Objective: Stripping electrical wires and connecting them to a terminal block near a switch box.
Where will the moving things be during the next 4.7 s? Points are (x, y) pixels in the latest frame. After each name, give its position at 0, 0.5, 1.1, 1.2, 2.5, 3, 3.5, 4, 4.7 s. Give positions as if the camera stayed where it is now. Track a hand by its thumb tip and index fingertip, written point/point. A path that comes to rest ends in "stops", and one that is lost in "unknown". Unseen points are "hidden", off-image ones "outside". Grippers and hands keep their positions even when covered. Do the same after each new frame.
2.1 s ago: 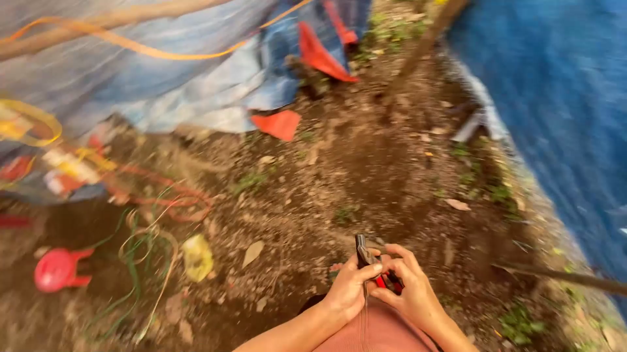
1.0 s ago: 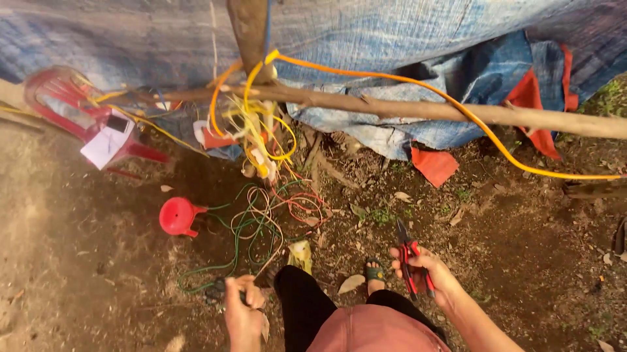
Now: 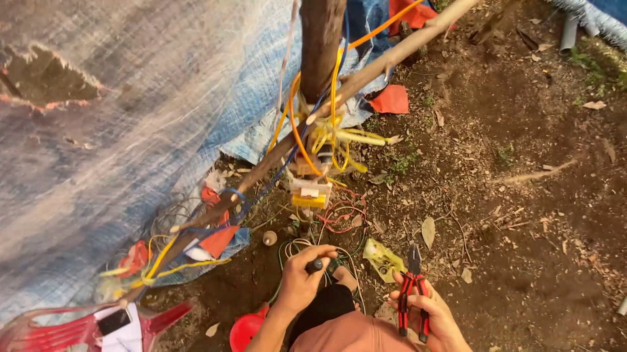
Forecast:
red-handled pliers: (413, 288) (343, 294) (275, 268) (272, 269) (260, 256) (260, 256) (265, 273) (283, 329) (360, 336)
black-handled screwdriver: (313, 266) (321, 281) (263, 266) (260, 266) (250, 257) (251, 255) (252, 263) (253, 316) (343, 332)
black plug with white cord: (326, 154) (326, 154) (297, 135) (297, 134) (283, 136) (289, 148) hidden hidden hidden
left hand: (328, 262)/(333, 250) (340, 283)/(345, 278) (281, 272)/(287, 256) (279, 273)/(285, 257) (268, 260)/(275, 246) (269, 257)/(275, 247) (269, 267)/(276, 255) (272, 318)/(283, 303) (355, 333)/(355, 309)
right hand: (411, 299)/(406, 278) (359, 299)/(349, 286) (330, 143)/(342, 158) (335, 144)/(346, 158) (339, 148)/(344, 164) (350, 163)/(345, 165) (293, 240)/(289, 232) (278, 344)/(282, 333) outside/(347, 351)

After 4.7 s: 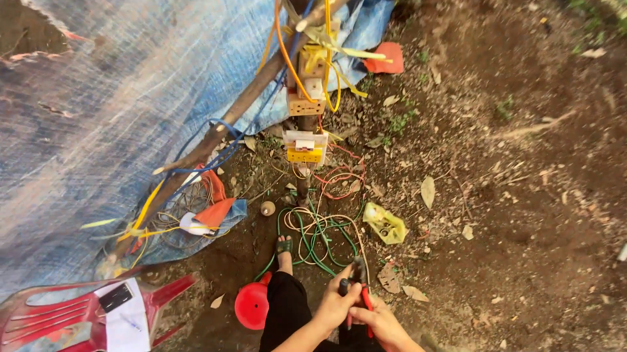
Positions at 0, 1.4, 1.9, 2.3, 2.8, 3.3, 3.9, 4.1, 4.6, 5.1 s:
red-handled pliers: (362, 290) (339, 219) (334, 213) (353, 205) (366, 213) (381, 208) (383, 197) (375, 192) (344, 194) (338, 201)
black-handled screwdriver: (344, 287) (336, 214) (327, 208) (341, 204) (352, 217) (368, 212) (361, 208) stops
thin yellow wire: hidden (291, 168) (291, 168) (291, 168) (291, 168) (291, 168) (291, 168) (291, 168) (291, 168) (311, 148)
right hand: (353, 312)/(349, 307) (334, 230)/(335, 228) (328, 221)/(328, 221) (345, 214)/(345, 214) (357, 216)/(360, 216) (378, 216)/(382, 219) (378, 204)/(383, 210) (369, 198)/(372, 201) (335, 202)/(337, 193) (329, 210)/(329, 200)

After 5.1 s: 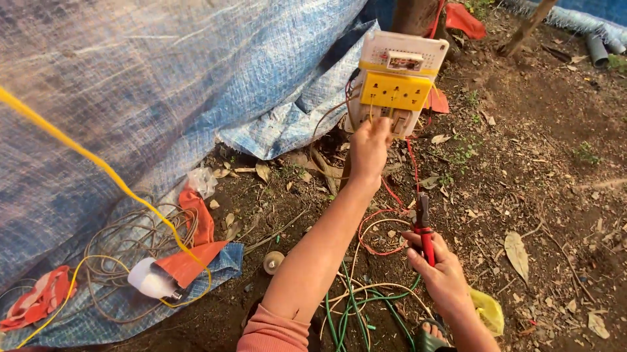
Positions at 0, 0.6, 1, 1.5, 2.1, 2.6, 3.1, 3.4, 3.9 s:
red-handled pliers: (424, 235) (428, 226) (430, 227) (426, 228) (438, 230) (438, 235) (440, 245) (445, 247) (451, 246)
thin yellow wire: (382, 119) (357, 157) (329, 163) (344, 158) (351, 169) (364, 160) stops
left hand: (389, 122)/(395, 127) (357, 168)/(362, 170) (325, 174)/(333, 176) (348, 168)/(351, 161) (344, 185)/(340, 165) (228, 291)/(229, 282) (281, 326)/(279, 320) (271, 344)/(255, 328) (247, 318)/(245, 312)
right hand: (408, 253)/(402, 235) (410, 248)/(403, 229) (413, 247)/(408, 229) (409, 248)/(406, 225) (421, 256)/(416, 232) (424, 256)/(420, 234) (423, 266)/(420, 245) (430, 265)/(428, 250) (433, 264)/(431, 244)

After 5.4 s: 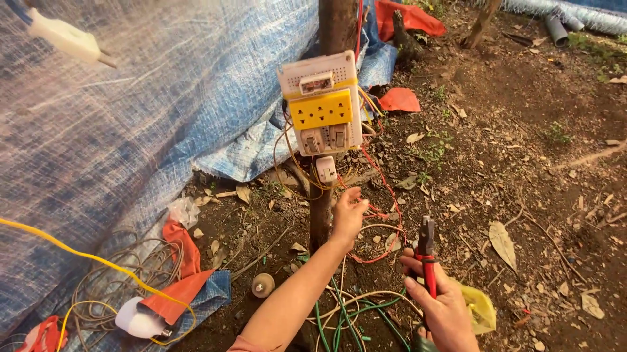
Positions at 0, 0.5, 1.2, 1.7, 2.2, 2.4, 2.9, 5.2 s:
red-handled pliers: (426, 259) (425, 265) (404, 277) (434, 275) (439, 271) (412, 275) (430, 269) hidden
white plug with blue cord: (67, 39) (67, 39) (67, 39) (67, 39) (67, 39) (67, 39) (67, 39) (130, 130)
thin red wire: (392, 194) (383, 187) (383, 153) (391, 194) (397, 244) (379, 240) (314, 211) hidden
left hand: (366, 202)/(359, 187) (394, 197)/(389, 174) (386, 145)/(394, 142) (405, 200)/(416, 198) (404, 274)/(414, 274) (383, 254)/(394, 254) (292, 209)/(301, 202) outside
right hand: (406, 283)/(402, 260) (404, 288)/(401, 265) (384, 304)/(382, 278) (407, 297)/(404, 275) (417, 290)/(417, 270) (402, 298)/(398, 273) (417, 288)/(418, 271) unknown

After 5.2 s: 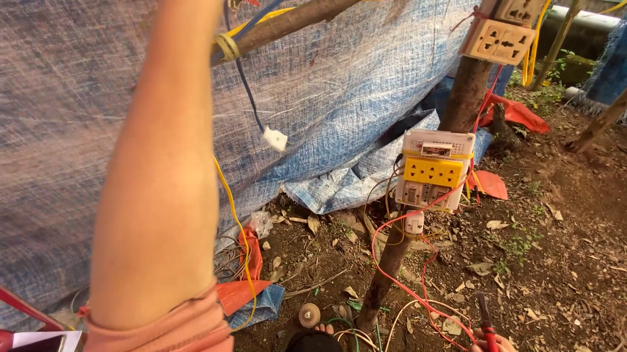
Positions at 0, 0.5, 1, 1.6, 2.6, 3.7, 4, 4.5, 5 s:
red-handled pliers: hidden (487, 315) (490, 317) (511, 311) outside stops
black-handled screwdriver: hidden hidden hidden hidden (501, 348) (497, 351) (500, 351) (531, 262) (488, 317)
white plug with blue cord: (274, 139) hidden hidden (391, 261) (416, 297) (402, 283) (407, 285) (426, 274) (421, 272)
thin red wire: hidden (374, 254) (381, 258) (416, 278) (414, 246) stops

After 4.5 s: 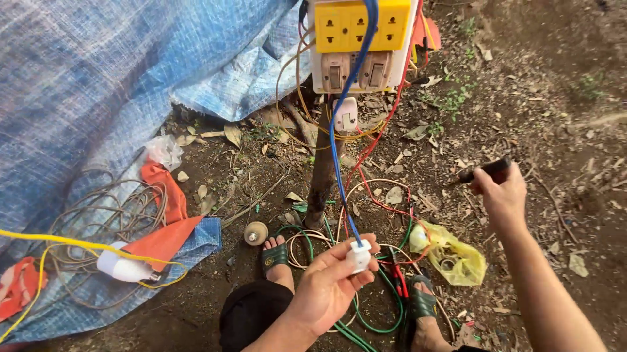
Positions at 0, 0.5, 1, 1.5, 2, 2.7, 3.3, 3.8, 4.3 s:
black-handled screwdriver: (482, 171) (437, 283) (431, 278) (427, 277) (414, 247) (397, 259) (416, 265) (432, 265) (416, 273)
white plug with blue cord: (359, 255) (359, 246) (366, 245) (372, 246) (359, 237) (360, 237) (366, 241) stops
left hand: (354, 262)/(371, 236) (351, 245)/(365, 232) (358, 249)/(374, 230) (362, 250)/(376, 236) (353, 243)/(365, 226) (353, 244)/(369, 230) (362, 249)/(373, 229) (361, 255)/(373, 234) (357, 252)/(372, 236)
right hand: (479, 176)/(486, 174) (431, 300)/(459, 282) (418, 288)/(448, 272) (431, 295)/(454, 273) (420, 264)/(431, 229) (415, 284)/(422, 268) (421, 262)/(438, 272) (424, 272)/(453, 254) (413, 301)/(427, 268)

